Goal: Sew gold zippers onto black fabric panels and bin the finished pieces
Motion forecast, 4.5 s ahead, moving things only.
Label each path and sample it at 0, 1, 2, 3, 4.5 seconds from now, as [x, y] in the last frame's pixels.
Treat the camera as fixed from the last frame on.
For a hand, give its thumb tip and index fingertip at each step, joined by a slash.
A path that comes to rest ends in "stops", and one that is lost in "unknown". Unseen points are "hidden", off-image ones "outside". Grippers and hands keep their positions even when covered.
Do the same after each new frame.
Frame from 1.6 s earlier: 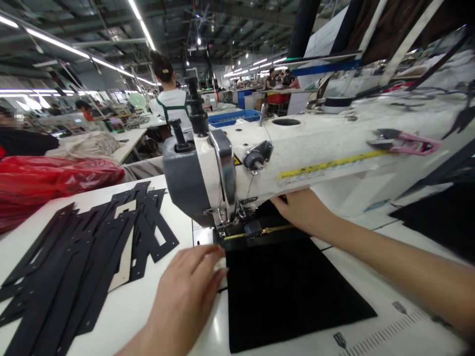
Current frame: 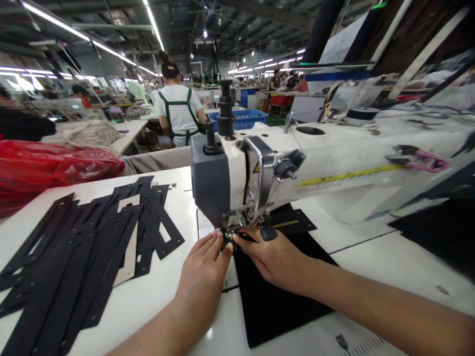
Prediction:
black fabric panel with gold zipper and slotted trim: [281, 295] [282, 292] [279, 284] [278, 280] [313, 272]
left hand: [226, 255]/[233, 249] [225, 255]/[235, 248] [229, 247]/[231, 245] [228, 243]/[231, 244] [229, 277]/[238, 274]
right hand: [251, 248]/[235, 246] [253, 246]/[237, 246] [250, 241]/[237, 243] [247, 239]/[236, 241] [259, 266]/[241, 249]

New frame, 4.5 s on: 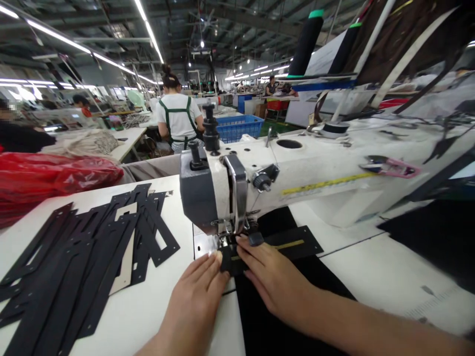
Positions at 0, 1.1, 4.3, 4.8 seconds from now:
black fabric panel with gold zipper and slotted trim: [301, 275] [295, 327] hidden hidden
black fabric panel with gold zipper: hidden hidden outside [285, 318]
left hand: [221, 282]/[230, 279] [230, 320]/[240, 302] unknown
right hand: [250, 270]/[233, 254] [289, 292]/[277, 277] outside outside

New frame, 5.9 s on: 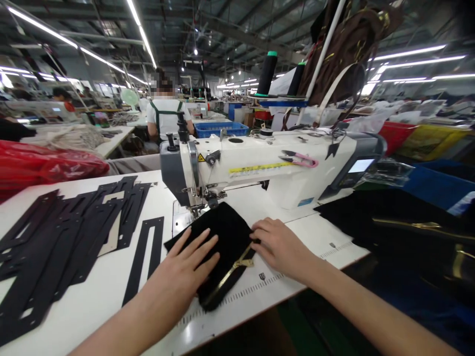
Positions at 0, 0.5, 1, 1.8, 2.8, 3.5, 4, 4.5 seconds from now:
black fabric panel with gold zipper: [219, 252] [215, 254] [240, 274] [243, 279] [242, 271] [235, 264] [235, 266] [237, 272]
black slotted trim strip: [146, 257] [146, 257] [146, 257] [146, 257] [146, 257] [146, 257] [136, 277] [154, 293]
left hand: [208, 278]/[225, 262] [180, 275]/[182, 269] [195, 277]/[198, 264] [217, 310]/[205, 246] [215, 319]/[208, 240] [214, 316]/[204, 240] [178, 335]/[170, 241] [134, 352]/[159, 310]
right hand: [253, 244]/[249, 244] [229, 306]/[226, 306] [220, 320]/[204, 306] [219, 261]/[209, 243] [249, 223]/[251, 218] [202, 286]/[201, 281] [214, 256]/[201, 240] [209, 258]/[196, 240]

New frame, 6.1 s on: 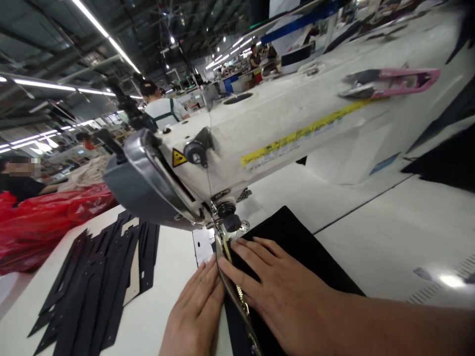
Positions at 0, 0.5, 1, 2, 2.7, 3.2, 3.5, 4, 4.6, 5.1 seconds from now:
black fabric panel with gold zipper: [289, 277] [292, 266] [289, 269] [298, 304] [291, 283] [275, 249] [275, 241] [273, 245] [276, 246] [273, 251]
black slotted trim strip: [234, 297] [224, 290] [221, 291] [224, 335] [250, 292] [247, 268] [249, 266] [250, 268] [250, 267] [244, 270]
right hand: [247, 301]/[219, 261] [237, 309]/[220, 256] [247, 304]/[225, 255] [244, 320]/[239, 260] [257, 302]/[222, 274] [253, 271]/[218, 250] [252, 263]/[220, 249] [253, 266]/[220, 253] [254, 269]/[221, 250] [246, 268]/[218, 244]

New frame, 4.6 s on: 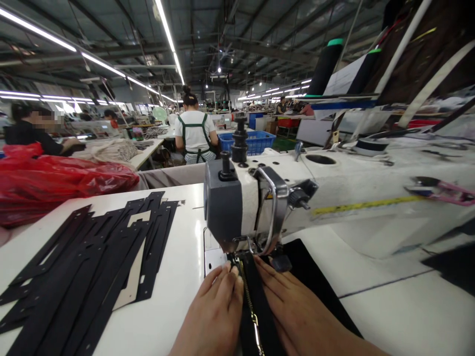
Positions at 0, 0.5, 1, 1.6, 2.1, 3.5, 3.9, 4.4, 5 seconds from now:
black fabric panel with gold zipper: [301, 297] [298, 301] [300, 304] [321, 327] [315, 314] [297, 287] [297, 283] [294, 282] [307, 288]
black slotted trim strip: [254, 309] [253, 310] [253, 317] [258, 319] [258, 322] [237, 269] [250, 287] [252, 284] [252, 280]
left hand: [235, 298]/[249, 275] [230, 292]/[247, 277] [237, 283]/[249, 278] [233, 302]/[251, 292] [243, 306]/[250, 293] [236, 294]/[244, 277] [242, 294]/[252, 285] [235, 297]/[252, 281] [253, 317]/[260, 306]
right hand: [272, 314]/[239, 279] [266, 310]/[240, 272] [275, 331]/[247, 305] outside outside [254, 273]/[244, 276] [254, 264]/[251, 271] [258, 254]/[254, 259] outside/[250, 337]

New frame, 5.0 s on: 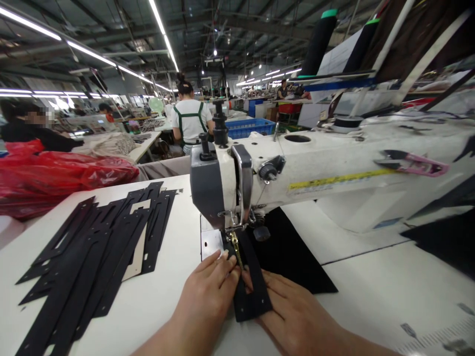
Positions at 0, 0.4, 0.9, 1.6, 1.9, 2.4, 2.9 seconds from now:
black fabric panel with gold zipper: [286, 255] [285, 249] [280, 239] [273, 232] [271, 227] stops
black slotted trim strip: [239, 252] [237, 245] [238, 243] [234, 244] [234, 240] stops
left hand: [238, 279]/[246, 273] [235, 272]/[242, 266] [227, 260]/[236, 252] [223, 254]/[234, 247] [223, 259]/[232, 253] [230, 253]/[233, 252] [226, 250]/[231, 251]
right hand: [257, 307]/[236, 295] [254, 294]/[235, 287] [243, 275]/[232, 272] [239, 255]/[232, 261] [250, 254]/[240, 253] [243, 244]/[233, 245] [243, 244]/[233, 246]

